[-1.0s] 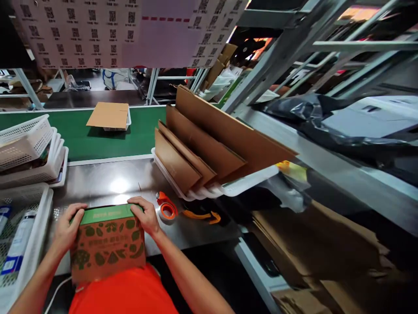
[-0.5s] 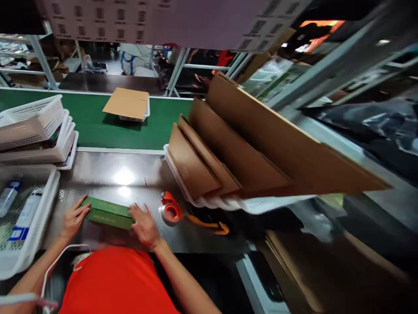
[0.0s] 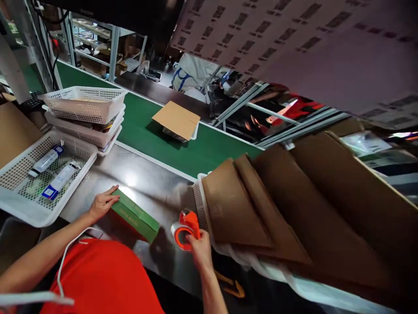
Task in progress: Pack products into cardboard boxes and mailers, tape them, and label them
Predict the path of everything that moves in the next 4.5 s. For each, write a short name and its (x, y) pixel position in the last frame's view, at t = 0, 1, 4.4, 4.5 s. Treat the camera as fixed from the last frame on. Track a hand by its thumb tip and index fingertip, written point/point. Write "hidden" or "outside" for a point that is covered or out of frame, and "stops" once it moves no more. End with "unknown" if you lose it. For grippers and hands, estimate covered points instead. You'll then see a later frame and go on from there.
green-printed cardboard box: (133, 218) (116, 203) (137, 211) (141, 210)
orange tape dispenser: (180, 233) (141, 221) (183, 227) (183, 227)
left hand: (117, 199)/(120, 198) (134, 205)/(129, 212) (112, 220)/(115, 194) (107, 221)/(115, 194)

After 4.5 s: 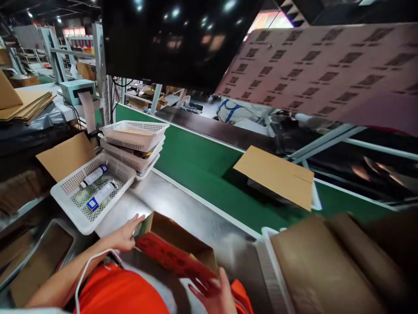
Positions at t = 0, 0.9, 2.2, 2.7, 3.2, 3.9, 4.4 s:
green-printed cardboard box: (176, 248) (154, 244) (157, 249) (160, 250) (162, 252) (166, 250) (160, 248)
white bottle with blue end: (103, 194) (137, 192) (168, 252) (168, 252) hidden hidden hidden
white bottle with blue end: (95, 175) (95, 175) hidden (164, 231) (168, 246) hidden hidden
left hand: (136, 247)/(147, 220) (126, 203)/(134, 191) unknown
right hand: (216, 266)/(198, 270) (188, 261)/(187, 265) (167, 269)/(165, 251) (198, 263)/(193, 255) (189, 275)/(191, 264) (182, 256)/(189, 252) (165, 266)/(177, 245)

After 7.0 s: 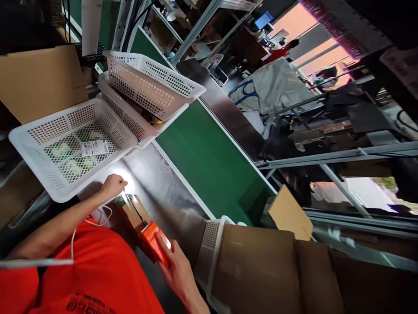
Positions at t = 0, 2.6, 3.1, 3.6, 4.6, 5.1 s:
green-printed cardboard box: (134, 216) (150, 228) (151, 231) (156, 228) (148, 219) (148, 219)
orange tape dispenser: (155, 242) (160, 248) (162, 257) (182, 294) (154, 274) (146, 243)
left hand: (126, 181)/(124, 188) (149, 196)/(146, 183) (137, 225)/(153, 206) (140, 227)/(155, 208) (163, 250)/(153, 245) (165, 202)/(160, 198)
right hand: (162, 259)/(156, 233) (165, 263)/(158, 238) (163, 268)/(156, 242) (179, 306)/(184, 284) (139, 279)/(159, 266) (134, 247)/(151, 240)

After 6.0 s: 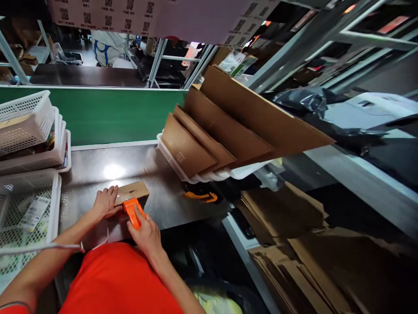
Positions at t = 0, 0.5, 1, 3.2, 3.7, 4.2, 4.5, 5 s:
green-printed cardboard box: (129, 196) (126, 187) (120, 179) (124, 193) (122, 198) stops
orange tape dispenser: (134, 212) (127, 200) (132, 202) (174, 203) (170, 201) (165, 200) (161, 199) (161, 199)
white shipping label: (35, 213) (35, 213) (35, 213) (35, 213) (32, 211) (29, 210) (118, 228) (129, 221)
left hand: (122, 208)/(119, 188) (117, 205)/(115, 182) (112, 189)/(111, 174) (115, 201)/(110, 195) unknown
right hand: (132, 227)/(136, 209) (127, 207)/(129, 195) (131, 210)/(133, 196) (179, 199)/(179, 200) unknown

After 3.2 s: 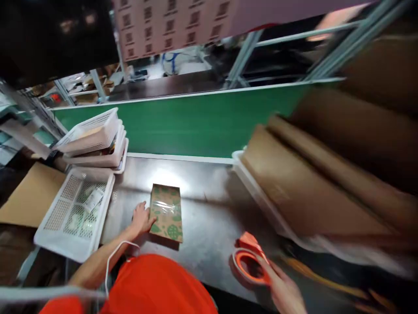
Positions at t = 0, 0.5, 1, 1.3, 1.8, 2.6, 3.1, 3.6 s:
orange tape dispenser: (251, 260) (241, 254) (230, 247) (223, 243) stops
white shipping label: (94, 198) (91, 199) (88, 199) (153, 253) (168, 252) (162, 252) (159, 260) (160, 252)

